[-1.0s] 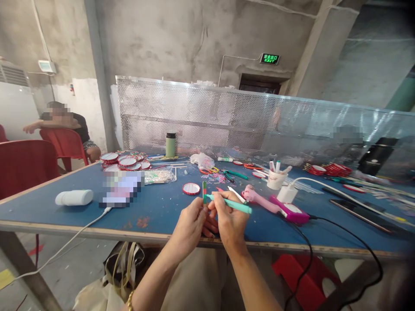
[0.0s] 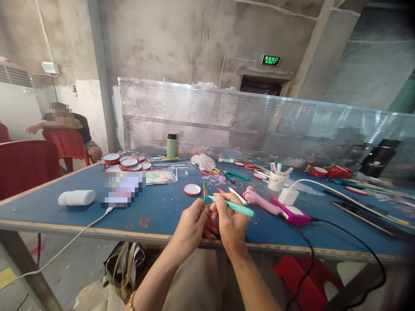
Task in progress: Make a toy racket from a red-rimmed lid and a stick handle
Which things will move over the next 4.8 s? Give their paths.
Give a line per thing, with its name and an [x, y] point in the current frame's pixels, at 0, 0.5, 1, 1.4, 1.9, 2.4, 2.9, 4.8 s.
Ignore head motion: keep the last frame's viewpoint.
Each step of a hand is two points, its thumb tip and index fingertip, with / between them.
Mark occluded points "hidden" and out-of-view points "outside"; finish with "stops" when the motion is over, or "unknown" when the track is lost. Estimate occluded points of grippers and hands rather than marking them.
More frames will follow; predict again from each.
teal marker: [232, 206] [229, 205] [232, 204] [266, 209] [288, 225] [252, 184] [227, 184] [231, 194]
colored popsicle stick: [206, 194] [206, 194] [206, 193] [203, 195] [203, 191] [220, 198] stops
left hand: [213, 206]/[211, 215] [213, 207]/[210, 215] [213, 205]/[210, 214] [213, 202]/[206, 211] [211, 202]/[203, 209] [223, 206]/[223, 213] [217, 210]/[218, 216] unknown
right hand: [217, 193]/[215, 200] [213, 195]/[212, 200] [217, 193]/[215, 201] [249, 200]/[245, 201] [274, 226]/[265, 205] [254, 188]/[249, 172] [232, 187]/[232, 190] unknown

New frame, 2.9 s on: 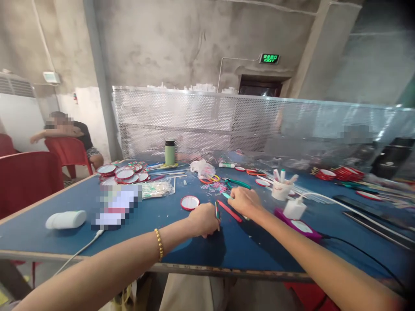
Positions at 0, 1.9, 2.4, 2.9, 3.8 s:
teal marker: [226, 195] [231, 207] stops

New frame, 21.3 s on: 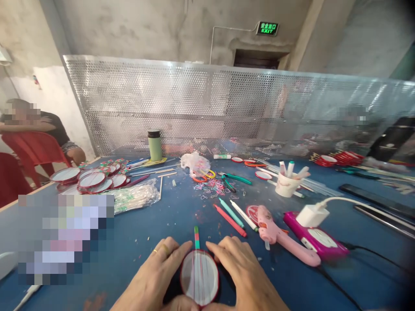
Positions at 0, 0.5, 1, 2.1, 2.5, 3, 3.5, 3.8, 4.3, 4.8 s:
teal-handled cutting pliers: [231, 179] [231, 179] [231, 179] [233, 158] [199, 173] [200, 182] [220, 173] [210, 182] [185, 192] [188, 193]
short thin wooden stick: [167, 175] [167, 175] hidden [187, 160] [184, 178] [180, 194] [166, 172] [165, 165] [170, 173] [170, 176]
left hand: [196, 308]/[194, 244] [168, 267]/[170, 280] [173, 178]/[174, 177] [186, 168]/[192, 166] [198, 180]/[193, 189] [192, 200]/[191, 208] [166, 180]/[177, 180] [158, 177]/[168, 182] [166, 183]/[177, 190] [174, 186]/[176, 188]

